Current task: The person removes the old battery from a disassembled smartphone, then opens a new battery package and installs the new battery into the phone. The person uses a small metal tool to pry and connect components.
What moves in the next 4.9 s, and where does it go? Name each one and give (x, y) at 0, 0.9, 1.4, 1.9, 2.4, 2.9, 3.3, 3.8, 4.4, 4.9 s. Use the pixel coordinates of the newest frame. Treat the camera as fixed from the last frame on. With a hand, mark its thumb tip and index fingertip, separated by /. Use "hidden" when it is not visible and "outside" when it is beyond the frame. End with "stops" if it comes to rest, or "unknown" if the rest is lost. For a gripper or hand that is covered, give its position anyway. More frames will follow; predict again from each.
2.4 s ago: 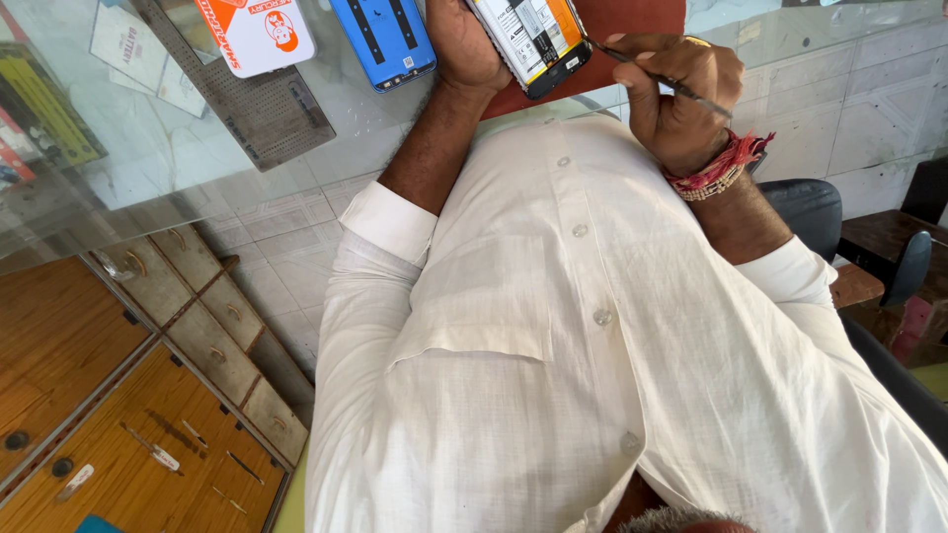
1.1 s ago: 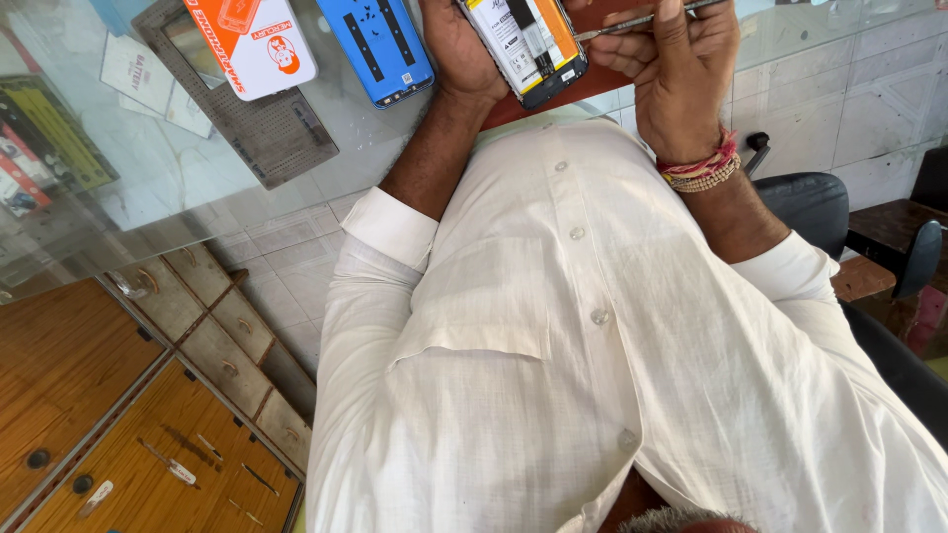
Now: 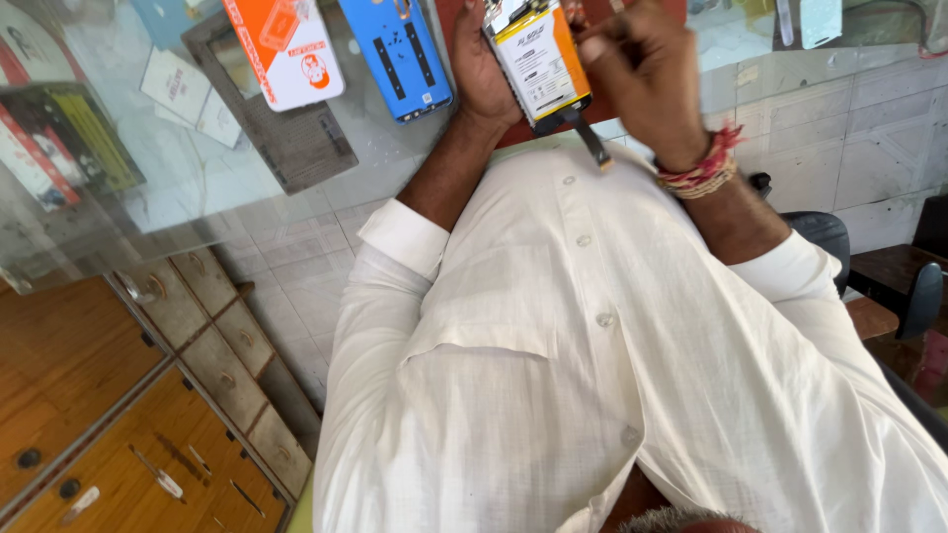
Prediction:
disassembled smartphone: (535, 53) (561, 47) (570, 46) (591, 41) (588, 44) (616, 61) outside stops
white and orange battery with pull tab: (539, 62) (819, 30) (845, 15) outside stops
orange and white hinged battery box: (281, 33) (281, 33) (281, 33) (281, 33) (281, 33) (281, 33) (281, 33) (302, 34) (327, 35) (127, 165)
right hand: (599, 38)/(599, 50) (888, 2)/(873, 30) outside (789, 62)/(799, 32) (733, 48)/(740, 40) (735, 61)/(740, 55) (749, 49)/(758, 48) (539, 82)/(526, 40) (520, 51)/outside outside

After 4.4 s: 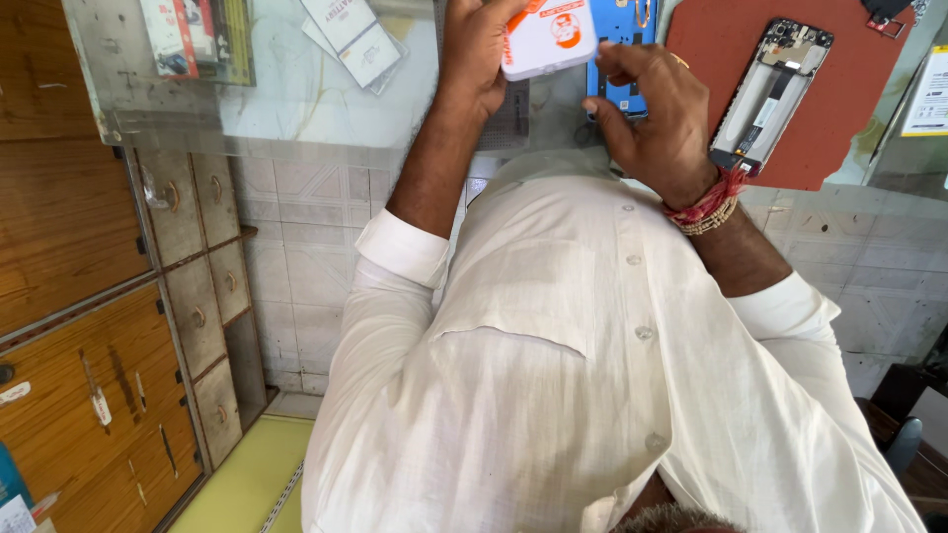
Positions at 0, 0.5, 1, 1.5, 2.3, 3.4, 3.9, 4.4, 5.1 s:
orange and white hinged battery box: (545, 27) (586, 30) (581, 59) (584, 57) (576, 25) (592, 20) (566, 40) (571, 39) (564, 34)
left hand: outside/(528, 6) (522, 0)/outside (547, 56)/(540, 24) (559, 60)/(552, 37) (512, 35)/outside (516, 55)/(539, 7) (516, 77)/(525, 24) (547, 96)/outside (546, 79)/outside
right hand: (583, 100)/(603, 52) (612, 49)/(615, 27) (585, 75)/(607, 40) (630, 55)/(624, 35) (625, 68)/(629, 47) (628, 45)/(652, 41) (566, 111)/(605, 69) (579, 90)/(612, 87) (588, 85)/(604, 81)

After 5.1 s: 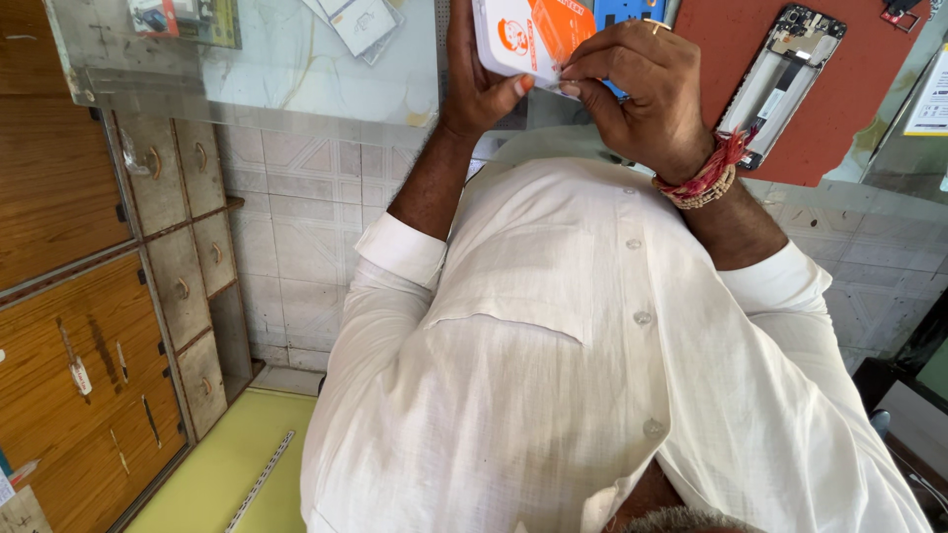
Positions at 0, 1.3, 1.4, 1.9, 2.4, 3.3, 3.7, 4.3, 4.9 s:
orange and white hinged battery box: (539, 33) (516, 37) (518, 36) (512, 28) (515, 46) (485, 38) (512, 24) (522, 38) (513, 51)
left hand: (528, 77)/outside (490, 37)/outside (493, 38)/outside (503, 40)/outside (502, 53)/outside (419, 16)/outside outside outside outside/(469, 7)
right hand: (565, 83)/(580, 79) (587, 85)/(572, 58) (584, 84)/(572, 57) (559, 65)/(565, 54) (573, 52)/(573, 51) (533, 57)/(537, 25) outside (558, 44)/outside (571, 52)/(549, 33)

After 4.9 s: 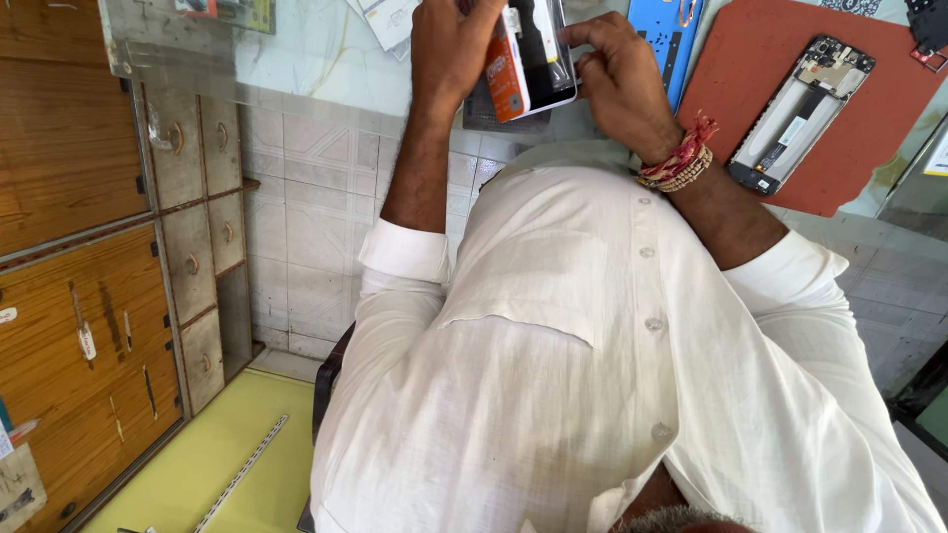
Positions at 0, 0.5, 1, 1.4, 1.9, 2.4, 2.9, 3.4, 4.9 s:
orange and white hinged battery box: (527, 53) (518, 50) (500, 47) (487, 50) (506, 46) (494, 49) outside stops
white and orange battery with blue back: hidden hidden hidden (535, 36) (563, 20) (606, 24) (680, 41) (753, 54) (667, 95)
clear plastic sleeve: hidden hidden hidden (538, 42) (566, 33) (606, 40) (675, 55) (747, 67) (647, 97)
left hand: outside/(489, 9) outside outside outside (474, 13)/(474, 2) (462, 21)/(457, 18) (442, 10)/outside outside (608, 107)/(611, 96)
right hand: (583, 59)/(564, 39) (573, 38)/(579, 30) (560, 41)/(582, 39) (548, 37)/(557, 44) (580, 14)/outside (634, 9)/(631, 18) (707, 39)/(727, 21) (756, 90)/(791, 62) (728, 94)/(715, 80)

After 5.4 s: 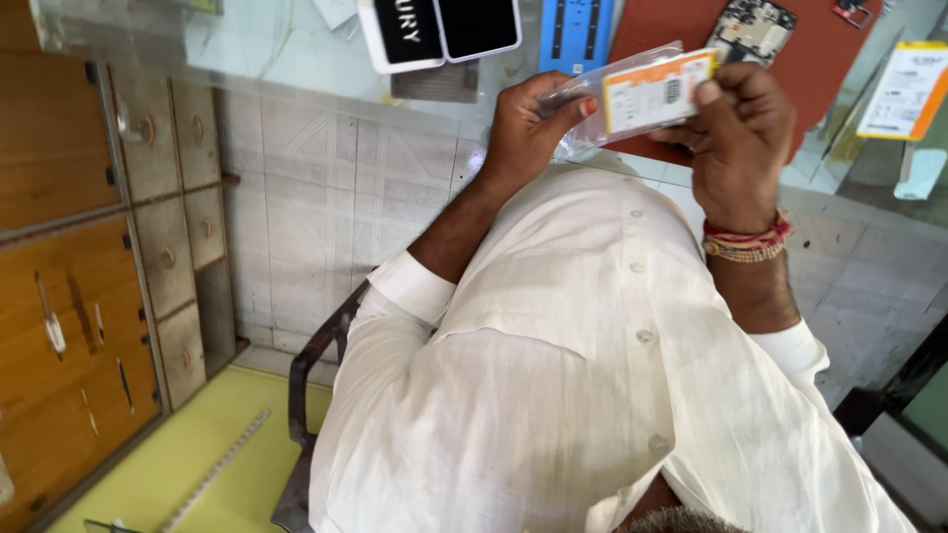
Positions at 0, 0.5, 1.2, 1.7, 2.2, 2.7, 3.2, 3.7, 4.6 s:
orange and white hinged battery box: (440, 24) (440, 24) (440, 24) (440, 24) (440, 24) (440, 24) (440, 24) (440, 24) (330, 0)
white and orange battery with blue back: (659, 92) (696, 89) (613, 109) (594, 118) (621, 102) (632, 101) (603, 94) (528, 112) (589, 97)
clear plastic sleeve: (615, 101) (474, 119) (407, 175) (446, 121) (427, 137) (405, 155) (380, 176) (394, 139) (482, 33)
left hand: (587, 104)/(588, 97) (462, 137)/(449, 100) (421, 173)/(419, 165) (442, 115)/(445, 108) (453, 44)/(451, 44) (442, 68)/(436, 60) (373, 177)/(377, 180) (407, 133)/(405, 126) (395, 40)/(357, 18)
right hand: (713, 80)/(704, 74) (763, 57)/(744, 73) (616, 92)/(623, 71) (599, 117)/(618, 92) (627, 103)/(650, 87) (639, 103)/(665, 93) (606, 81)/(628, 46) (536, 83)/(530, 44) (563, 56)/(567, 54)

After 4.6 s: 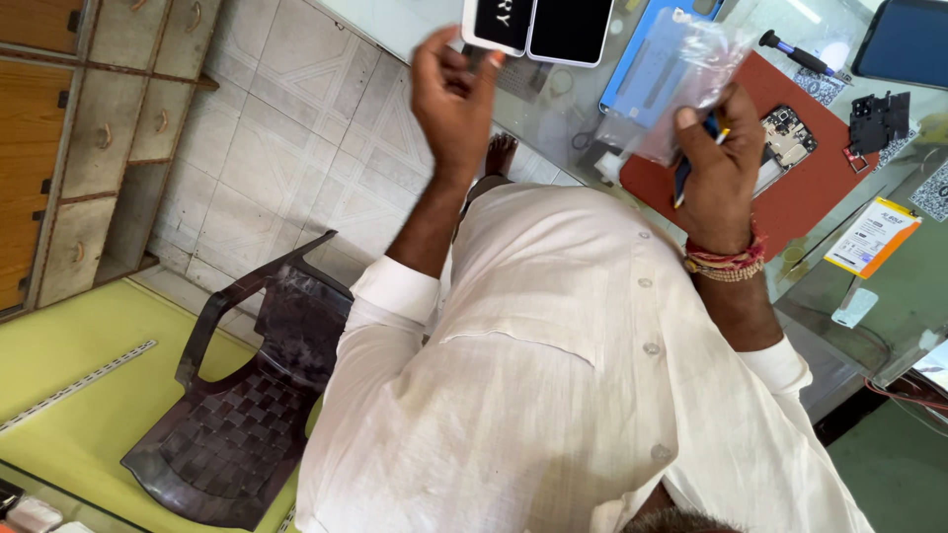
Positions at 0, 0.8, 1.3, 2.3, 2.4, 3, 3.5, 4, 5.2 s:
orange and white hinged battery box: (536, 24) outside hidden hidden hidden hidden hidden hidden hidden
white and orange battery with blue back: (696, 155) (717, 141) (706, 142) hidden hidden (630, 65) (695, 122) (676, 144) (668, 74)
clear plastic sleeve: (675, 86) (716, 55) (695, 67) (560, 102) (555, 98) (580, 81) stops
left hand: (502, 62)/(471, 34) (588, 54)/outside unknown
right hand: (679, 113)/(683, 112) (713, 97)/(715, 93) (695, 102)/(696, 100) (581, 120)/(597, 110) (580, 111)/(598, 96) (611, 66)/(638, 60) (785, 88)/(691, 48) (692, 147)/(696, 131) (702, 196)/(741, 175)

